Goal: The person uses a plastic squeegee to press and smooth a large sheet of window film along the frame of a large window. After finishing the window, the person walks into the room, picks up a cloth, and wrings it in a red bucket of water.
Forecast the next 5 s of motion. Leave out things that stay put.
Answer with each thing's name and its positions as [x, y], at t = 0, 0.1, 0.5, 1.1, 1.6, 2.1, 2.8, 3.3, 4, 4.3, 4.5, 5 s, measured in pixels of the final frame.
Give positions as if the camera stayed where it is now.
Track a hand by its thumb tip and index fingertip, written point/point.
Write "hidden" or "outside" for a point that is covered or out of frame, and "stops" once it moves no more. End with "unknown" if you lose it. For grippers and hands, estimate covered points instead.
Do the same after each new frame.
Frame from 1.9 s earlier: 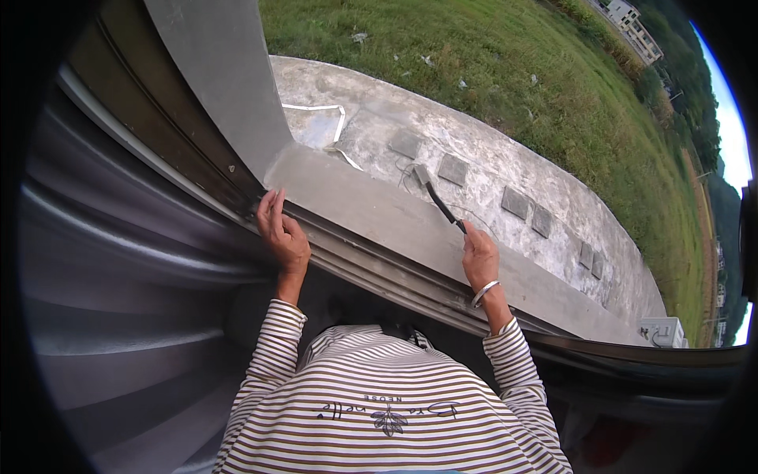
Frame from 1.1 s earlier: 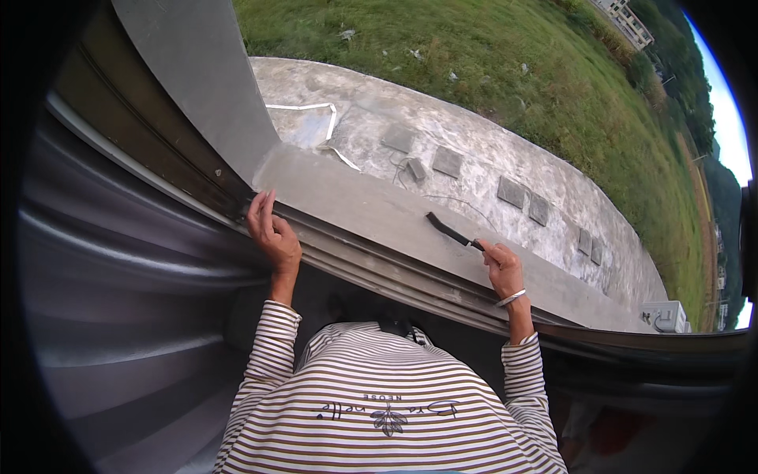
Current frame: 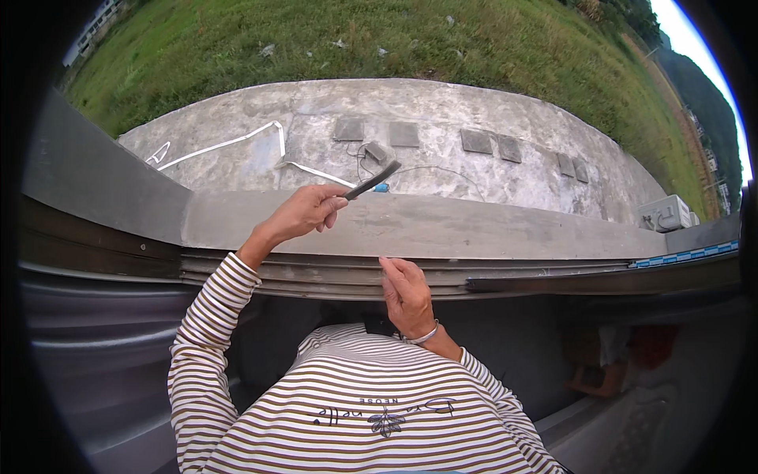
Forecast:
small black narrow brush: [362, 187] [345, 206] [351, 241] [368, 184] [375, 176] [406, 245] [446, 237] [504, 181] [455, 238] [520, 251] [537, 194] [537, 253]
left hand: [343, 201]/[349, 204] [325, 207]/[329, 208] [334, 226]/[332, 228] [349, 186]/[346, 184] [361, 176]/[357, 173] [389, 238]/[392, 233] [427, 230]/[436, 228] [485, 185]/[491, 179] [436, 226]/[442, 223] [506, 239]/[508, 237] [525, 194]/[527, 191] [521, 246]/[520, 246]
right hand: [385, 280]/[385, 258] [415, 281]/[411, 263] [419, 277]/[415, 265] [431, 274]/[425, 261] [441, 271]/[436, 260] [441, 280]/[438, 268] [437, 282]/[436, 268] [436, 283]/[437, 269] [434, 282]/[434, 268] stops

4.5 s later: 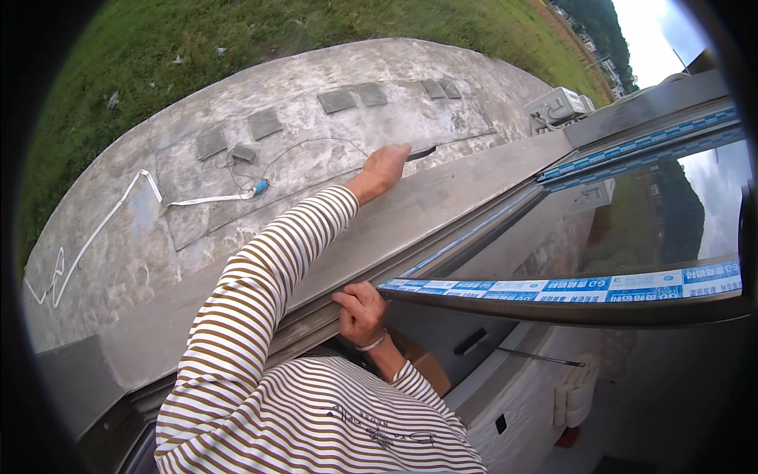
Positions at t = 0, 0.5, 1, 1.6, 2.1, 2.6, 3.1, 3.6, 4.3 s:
small black narrow brush: [416, 155] [439, 213] [461, 151] [469, 130] [495, 175] [507, 178] [518, 172] [495, 120] [486, 178]
left hand: [403, 160]/[403, 155] [418, 216]/[417, 214] [432, 158]/[441, 154] [458, 141]/[462, 139] [478, 174]/[480, 177] [493, 180]/[495, 183] [503, 175]/[504, 177] [482, 132]/[484, 135] [462, 165]/[473, 165]
right hand: [345, 305]/[338, 296] [343, 301]/[338, 296] [342, 303]/[336, 296] [337, 307]/[335, 298] [330, 318]/[328, 305] [378, 303]/[380, 287] [519, 222]/[527, 215] [409, 268]/[416, 252] [334, 318]/[330, 300]

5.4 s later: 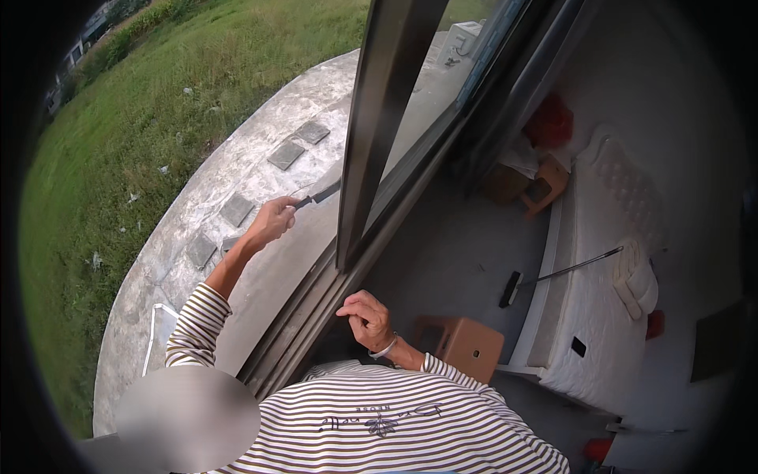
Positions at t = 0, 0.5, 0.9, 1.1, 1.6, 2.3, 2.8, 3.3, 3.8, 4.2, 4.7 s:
small black narrow brush: [313, 198] [306, 310] [389, 319] [419, 299] [450, 343] [458, 370] [479, 362] [479, 362] [479, 362] hidden hidden
left hand: [292, 210]/[300, 205] [264, 307]/[262, 312] [332, 328]/[329, 332] [361, 315]/[360, 312] [370, 314]/[373, 316] [393, 278]/[382, 278] [438, 221]/[439, 219] [440, 241]/[434, 234] [507, 240]/[503, 242] [532, 286]/[528, 282] [554, 326]/[552, 327]
right hand: [353, 310]/[344, 312] [333, 328]/[326, 330] [387, 287]/[367, 298] [395, 296]/[378, 304] [432, 339]/[428, 339] [426, 369]/[424, 373] [469, 322]/[466, 322] [429, 349]/[424, 353] [488, 325]/[485, 327] [461, 338]/[456, 343] [498, 388]/[493, 386]

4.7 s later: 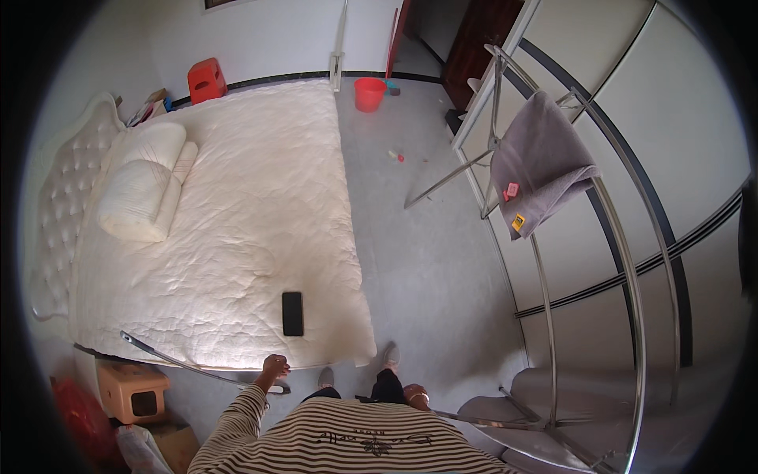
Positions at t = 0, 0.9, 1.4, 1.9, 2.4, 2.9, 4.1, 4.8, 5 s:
left hand: [284, 360]/[287, 361] [338, 332]/[338, 336] [317, 227]/[320, 224] [305, 185]/[307, 188] [332, 133]/[332, 137] [344, 102]/[343, 105] [371, 87]/[372, 88] [378, 89]/[375, 91] [395, 89]/[393, 92]
right hand: [402, 388]/[402, 391] [395, 311]/[392, 313] [429, 216]/[426, 220] [426, 238]/[429, 243] [383, 103]/[380, 105] [426, 155]/[427, 157] [415, 88]/[413, 91] [389, 72]/[390, 74] [377, 72]/[375, 73]

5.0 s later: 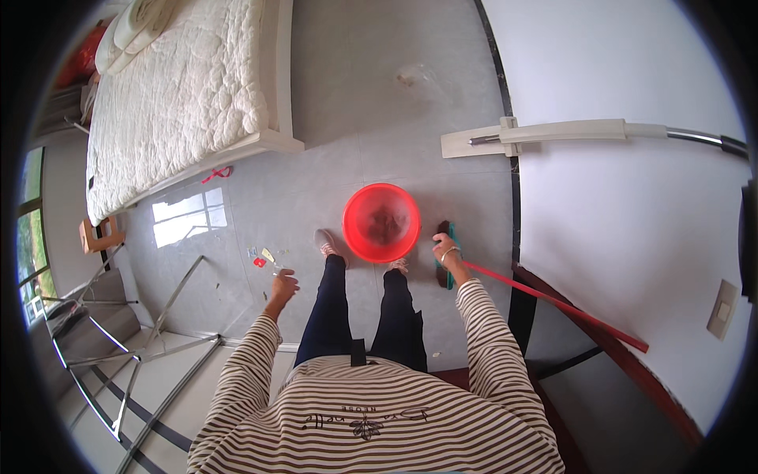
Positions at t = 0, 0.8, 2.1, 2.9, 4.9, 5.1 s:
grey cloth: [384, 224] [389, 224] [381, 226] [372, 237] [386, 257] [377, 256]
left hand: [294, 279]/[295, 273] [372, 247]/[375, 247] [366, 229]/[373, 229] [373, 230]/[380, 229] [378, 255]/[390, 256] [372, 256]/[381, 259]
right hand: [435, 244]/[435, 239] [386, 237]/[386, 222] [386, 213]/[390, 213] [371, 223]/[379, 231] [394, 229]/[391, 236] [387, 229]/[387, 227]

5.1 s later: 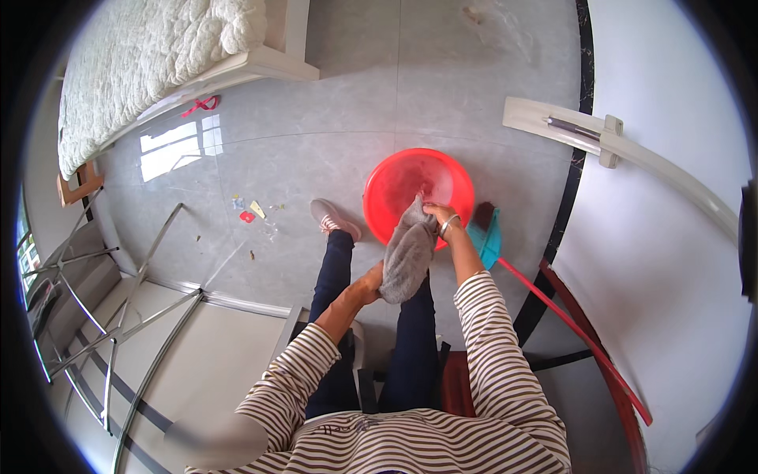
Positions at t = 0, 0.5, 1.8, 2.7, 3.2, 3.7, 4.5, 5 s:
grey cloth: [409, 252] [408, 237] [420, 223] [421, 270] [420, 282] [423, 281] [446, 261] [455, 305]
left hand: [404, 257]/[415, 258] [403, 227]/[418, 236] [426, 254]/[405, 231] [419, 260]/[434, 273] [412, 270]/[434, 279] [438, 308]/[426, 278] [460, 290]/[417, 256] [461, 334]/[463, 315]
right hand: [422, 206]/[420, 201] [396, 259]/[404, 248] [418, 207]/[427, 203] [476, 206]/[436, 183] [453, 233]/[443, 249] [431, 228]/[425, 247] [443, 211]/[443, 228] [490, 231]/[450, 240]

